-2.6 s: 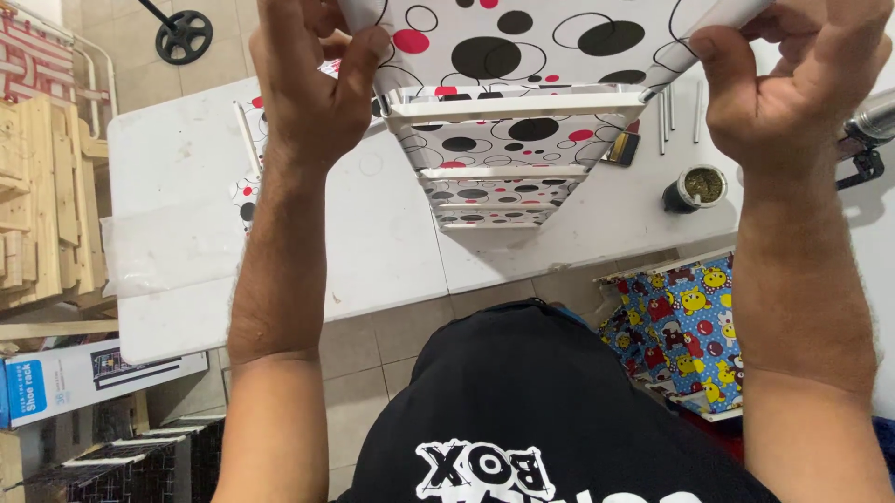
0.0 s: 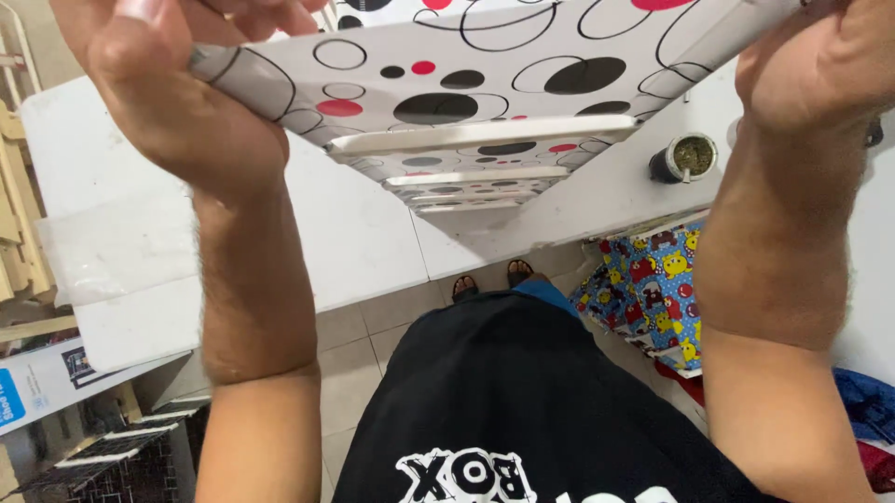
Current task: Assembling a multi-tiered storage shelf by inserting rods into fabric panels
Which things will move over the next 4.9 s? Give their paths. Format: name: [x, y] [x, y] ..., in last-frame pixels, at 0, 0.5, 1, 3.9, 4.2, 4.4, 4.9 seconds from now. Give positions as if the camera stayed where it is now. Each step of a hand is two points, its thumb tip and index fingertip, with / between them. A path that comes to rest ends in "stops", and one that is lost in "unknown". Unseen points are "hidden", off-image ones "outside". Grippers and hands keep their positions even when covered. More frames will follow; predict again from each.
polka-dot tiered shelf: hidden [480, 110] [478, 100] [517, 77] [504, 89] [487, 54] [487, 54]

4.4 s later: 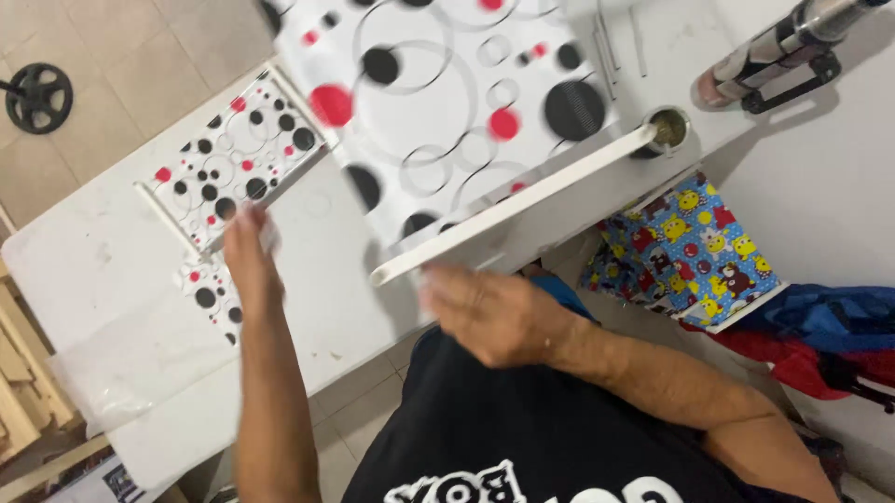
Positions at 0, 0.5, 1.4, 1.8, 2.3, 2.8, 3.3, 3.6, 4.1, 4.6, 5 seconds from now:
small polka-dot fabric panel: [213, 296] [213, 296] [213, 296] [213, 296] [213, 296] [213, 296] [222, 298] [236, 304] [472, 290] [547, 249] [577, 261]
short metal rod: [613, 39] [613, 39] [595, 30] [620, 22] [627, 127] [638, 281] [642, 263] [617, 231] [550, 275] [580, 256] [598, 249]
short metal rod: [638, 42] [638, 42] [604, 28] [611, 28] [624, 124] [642, 264] [651, 251] [631, 227] [572, 249] [606, 235] [621, 229]
left hand: [246, 220]/[254, 215] [459, 379]/[457, 375] [508, 419]/[497, 418] [508, 392]/[485, 393] [445, 375]/[439, 376] [281, 330]/[261, 318] [275, 328]/[277, 321] [287, 324]/[287, 326] [499, 325]/[492, 326] [541, 296]/[535, 301] [562, 288]/[555, 292]
right hand: [440, 324]/[423, 303] [652, 43]/[648, 40] [605, 50]/[612, 53] [620, 36]/[623, 43] [667, 2]/[676, 16] [621, 248]/[629, 270] [635, 271]/[642, 289] [631, 249]/[638, 261] [581, 256]/[574, 254] [621, 244]/[611, 236] [642, 236]/[633, 232]

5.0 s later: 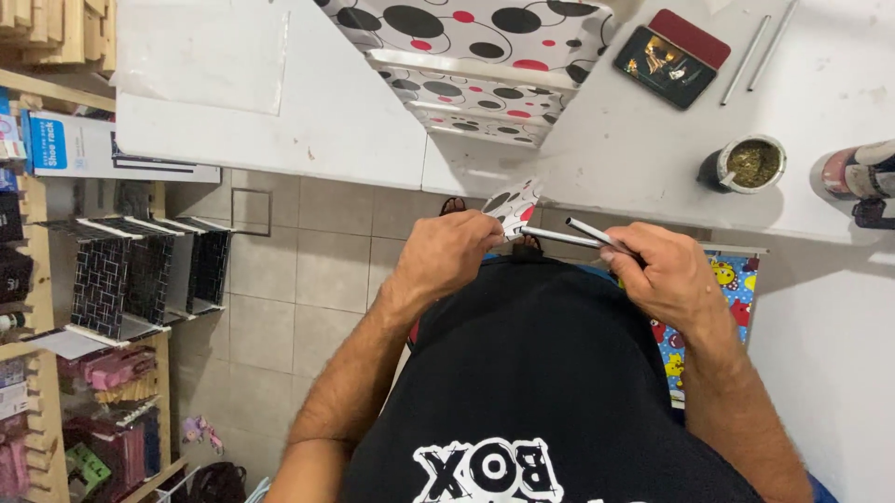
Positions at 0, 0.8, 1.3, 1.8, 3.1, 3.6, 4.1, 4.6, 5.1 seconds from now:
small polka-dot fabric panel: [513, 207] [537, 251] [552, 194] [553, 207] [539, 185] [543, 183] [547, 181] [546, 180] [551, 208]
short metal rod: [565, 238] [570, 245] [557, 185] [569, 193] [537, 160] [541, 157] [542, 156] [544, 156] [561, 191]
short metal rod: [598, 235] [581, 240] [666, 179] [634, 179] [602, 204] [599, 206] [596, 208] [590, 220] [576, 223]
left hand: [500, 237]/[492, 236] [531, 248]/[531, 237] [502, 187]/[506, 169] [531, 205]/[526, 193] [521, 205]/[528, 198] [523, 197]/[527, 192] [522, 194]/[526, 190] [523, 190]/[526, 188] [529, 225]/[534, 213]
right hand: [607, 251]/[602, 242] [573, 252]/[568, 231] [609, 193]/[620, 179] [584, 196]/[600, 165] [612, 213]/[606, 205] [612, 215]/[605, 204] [610, 216]/[604, 208] [604, 227]/[592, 214] [600, 227]/[602, 219]

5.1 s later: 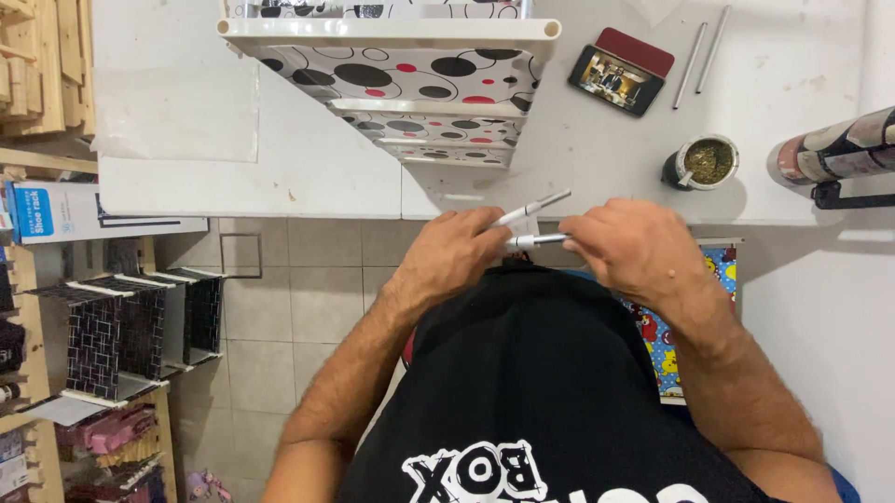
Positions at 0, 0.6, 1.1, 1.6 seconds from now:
small polka-dot fabric panel: [519, 228] [514, 235] [536, 234] [510, 225]
short metal rod: [529, 210] [521, 217] [537, 203] [454, 188]
short metal rod: [545, 239] [548, 238] [547, 237] [570, 238]
left hand: [503, 245]/[506, 232] [505, 255]/[500, 243] [524, 255]/[524, 234] [456, 233]/[436, 185]
right hand: [567, 240]/[568, 232] [578, 239]/[575, 228] [550, 236]/[553, 221] [605, 183]/[617, 167]

